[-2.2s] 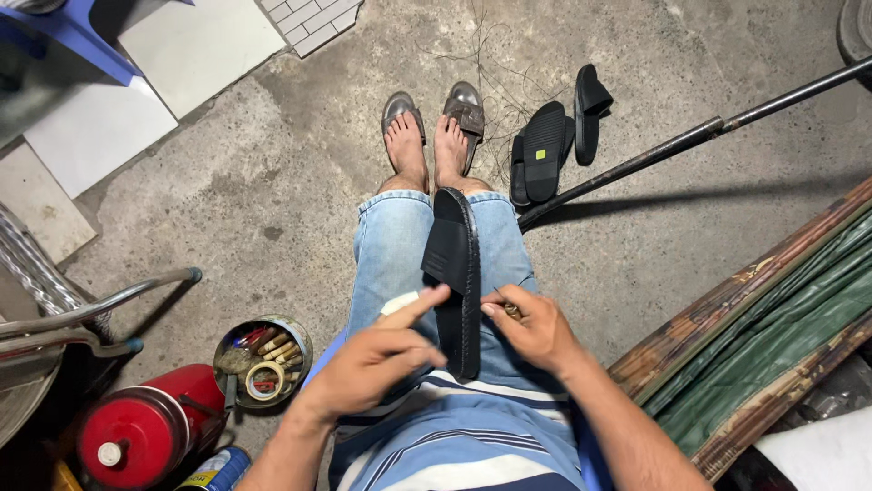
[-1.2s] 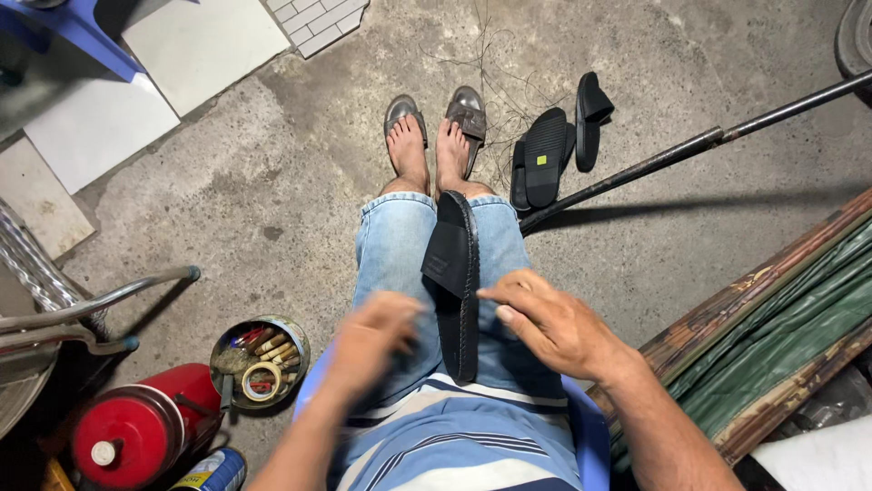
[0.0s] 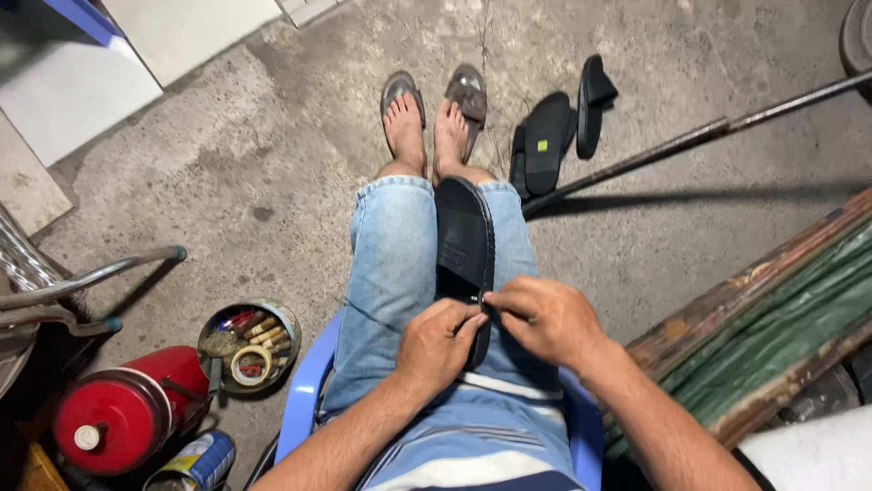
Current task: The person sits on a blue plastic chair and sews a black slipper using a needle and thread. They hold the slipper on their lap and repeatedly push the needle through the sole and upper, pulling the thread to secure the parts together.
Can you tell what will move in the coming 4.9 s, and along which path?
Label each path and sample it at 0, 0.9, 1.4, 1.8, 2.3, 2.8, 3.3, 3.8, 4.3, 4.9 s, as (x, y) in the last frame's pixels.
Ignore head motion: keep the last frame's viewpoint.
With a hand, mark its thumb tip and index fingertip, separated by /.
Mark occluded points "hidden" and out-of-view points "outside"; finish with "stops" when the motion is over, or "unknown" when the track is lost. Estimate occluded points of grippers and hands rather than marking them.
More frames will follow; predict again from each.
wooden-handled sewing awl: (484, 300) (487, 305) (474, 303) (481, 304) (490, 313) (472, 308) (476, 301) (478, 305) (479, 304) (510, 311)
left hand: (483, 316)/(486, 311) (468, 321)/(487, 290) (466, 323)/(451, 316) (463, 314)/(481, 286) (434, 316)/(449, 302) (460, 330)/(467, 308) (473, 317)/(475, 312) (467, 317)/(471, 310) (460, 317)/(479, 288) (480, 330)/(473, 283)
right hand: (500, 314)/(489, 303) (502, 326)/(487, 310) (489, 317)/(481, 306) (491, 321)/(479, 307) (515, 337)/(494, 315) (498, 325)/(480, 311) (490, 318)/(484, 307) (489, 315)/(479, 305) (497, 326)/(482, 309) (508, 314)/(510, 268)

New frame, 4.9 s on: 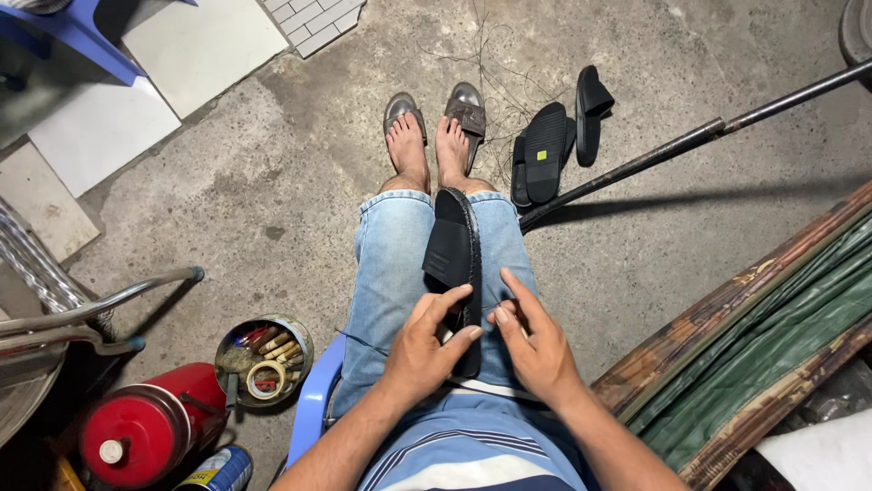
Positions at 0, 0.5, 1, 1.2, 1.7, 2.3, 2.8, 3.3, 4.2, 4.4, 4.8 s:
black slipper: (455, 262) (442, 276) (441, 271) (439, 268) (424, 271) (425, 261) (416, 260) (412, 257) (422, 278) stops
wooden-handled sewing awl: (505, 312) (839, 354) (564, 320) (483, 310) (430, 302) (437, 298) (423, 292) (415, 290) (434, 303) (424, 302) (422, 300)
thin black thread: (360, 340) (505, 335) hidden hidden hidden (349, 324) (339, 320) hidden hidden (389, 329) hidden
left hand: (477, 332)/(468, 286) (433, 314)/(438, 310) (469, 353)/(437, 300) (465, 343)/(437, 302) (426, 332)/(413, 312) (439, 330)/(431, 293) (426, 323)/(420, 295) (420, 322)/(415, 288) (392, 333)/(390, 314) (376, 352)/(374, 346) (390, 311)/(398, 299)
right hand: (503, 315)/(504, 271) (789, 374)/(868, 322) (513, 323)/(497, 304) (493, 321)/(478, 306) (447, 311)/(435, 300) (460, 313)/(440, 297) (440, 299)/(422, 293) (422, 294)/(415, 291) (443, 322)/(434, 308) (438, 320)/(430, 306) (438, 316)/(428, 300)

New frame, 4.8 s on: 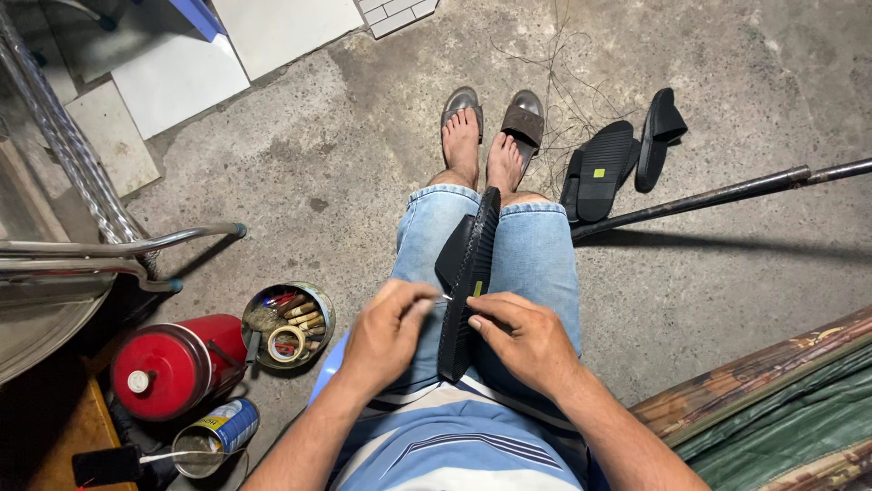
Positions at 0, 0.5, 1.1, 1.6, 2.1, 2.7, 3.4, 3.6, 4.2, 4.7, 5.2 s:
black slipper: (469, 277) (468, 277) (471, 274) (474, 267) (490, 278) (558, 354) (539, 341) (549, 334) (509, 339) (496, 333) (494, 337)
wooden-handled sewing awl: (461, 300) (459, 305) (517, 301) (513, 316) (568, 319) (652, 323) (621, 300) (629, 290) (564, 298) (596, 293) (533, 295)
thin black thread: hidden hidden hidden hidden (604, 327) (582, 308) (543, 275) (518, 292) (403, 373) (389, 335) hidden
left hand: (427, 305)/(437, 295) (433, 321)/(449, 297) (478, 327)/(480, 297) (477, 328)/(476, 295) (486, 360)/(496, 332) (528, 354)/(553, 323) (530, 276)/(530, 282) (533, 314)/(521, 320) (300, 403)/(323, 403) (155, 297)/(172, 302) (245, 308)/(237, 273)
right hand: (474, 319)/(467, 301) (469, 323)/(460, 307) (539, 346)/(519, 305) (501, 313)/(494, 288) outside (614, 333)/(608, 278) (609, 316)/(583, 247) (640, 292)/(572, 259) (519, 307)/(522, 290) (562, 290)/(557, 287) (507, 311)/(496, 287)

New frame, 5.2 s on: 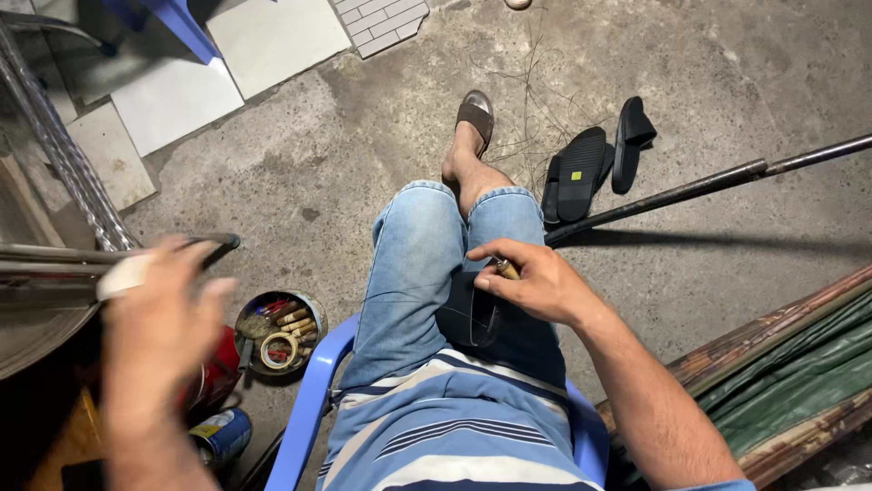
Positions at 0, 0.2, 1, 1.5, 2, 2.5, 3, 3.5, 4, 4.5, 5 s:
black slipper: (470, 310) (468, 314) (468, 314) (479, 271) (459, 260) (459, 260) (466, 243) (467, 246) (465, 244) (472, 240) (476, 258)
wooden-handled sewing awl: (504, 269) (522, 302) (515, 300) (503, 234) (515, 328) (503, 283) (489, 271) (495, 270) (494, 272) (496, 275) (539, 269)
thin black thread: hidden hidden hidden hidden (392, 280) (397, 260) (380, 267) (384, 274) (385, 280) (450, 277) (520, 274)
left hand: (235, 283)/(227, 252) (468, 363)/(469, 280) (298, 299)/(301, 262) (506, 310)/(475, 254) (480, 313)/(494, 299) (305, 290)/(310, 282) (483, 290)/(479, 271) (487, 282)/(488, 278) (487, 283)/(488, 279) (483, 289)/(492, 286) (476, 279)/(496, 263)
right hand: (481, 284)/(470, 264) (486, 325)/(481, 293) (490, 308)/(489, 266) (471, 240)/(477, 227) (488, 328)/(487, 319) (526, 297)/(509, 281) (520, 290)/(496, 278) (523, 291)/(498, 275) (509, 283)/(498, 275) (505, 284)/(493, 275) (562, 300)/(535, 275)

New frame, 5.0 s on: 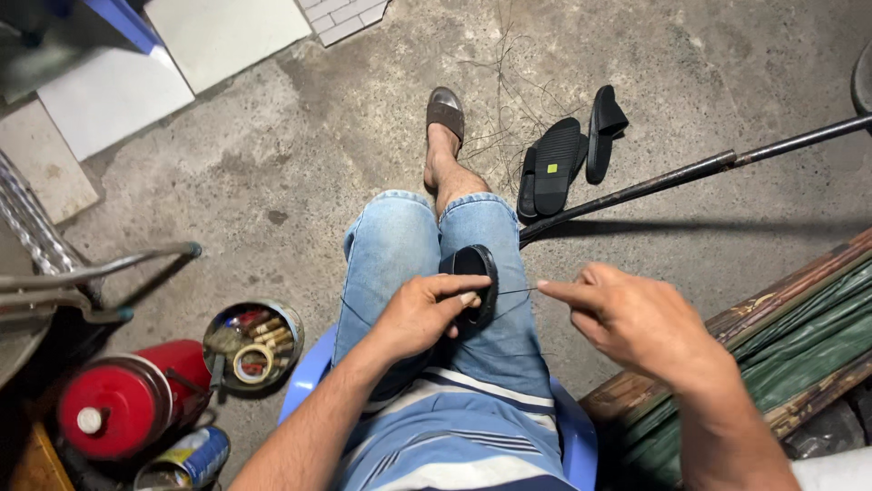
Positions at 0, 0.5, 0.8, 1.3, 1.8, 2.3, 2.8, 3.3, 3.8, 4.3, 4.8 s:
black slipper: (470, 284) (460, 283) (459, 275) (447, 288) (457, 296) (462, 292) (453, 295) (460, 276) (457, 269) (462, 291) (468, 281)
wooden-handled sewing awl: (533, 288) (521, 294) (506, 308) (801, 238) (518, 298) (522, 304) (487, 291) (482, 290) (483, 281) (487, 286) (484, 290)
thin black thread: (512, 292) (490, 298) (467, 304) (506, 288) (481, 301) (490, 309) (429, 292) (373, 276) (382, 278) (391, 298) (362, 301)
left hand: (466, 297)/(486, 279) (459, 322)/(467, 283) (460, 322)/(463, 266) (442, 300)/(448, 299) (435, 339)/(449, 348) (466, 311)/(472, 280) (305, 276)/(276, 240) (473, 306)/(470, 298) (480, 299)/(480, 296) (306, 311)/(305, 287) (467, 310)/(471, 301)
right hand: (557, 320)/(528, 293) (496, 300)/(492, 306) (482, 310)/(469, 303) (826, 189)/(816, 189) (493, 297)/(488, 297) (502, 303)/(502, 305) (509, 306)/(493, 294) (508, 301)/(488, 293) (501, 297)/(490, 289) stops

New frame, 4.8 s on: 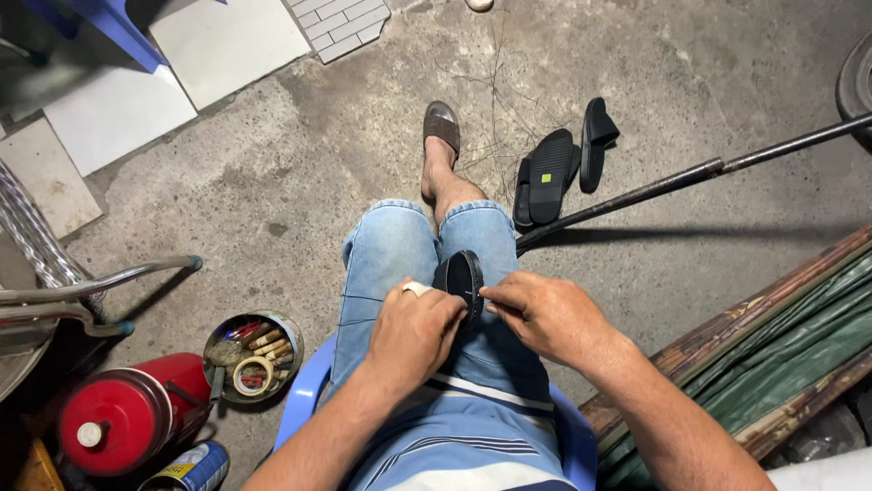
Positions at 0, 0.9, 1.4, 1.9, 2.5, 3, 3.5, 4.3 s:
wooden-handled sewing awl: (478, 293) (483, 292) (517, 291) (504, 312) (592, 244) (520, 294) (487, 265) (475, 285)
thin black thread: (360, 308) (355, 325) (482, 304) (469, 312) (495, 295) (479, 309) (435, 306) (366, 302)
left hand: (462, 314)/(466, 305) (463, 302)/(484, 283) (455, 319)/(458, 291) (446, 325)/(447, 293) (435, 315)/(447, 318) (464, 321)/(463, 289) (426, 296)/(441, 292) (470, 299)/(470, 294)
right hand: (488, 302)/(483, 293) (502, 315)/(489, 304) (494, 297)/(496, 298) (483, 314)/(469, 307) (580, 248)/(581, 209) (492, 301)/(484, 295) (497, 290)/(486, 284) (501, 297)/(481, 293)

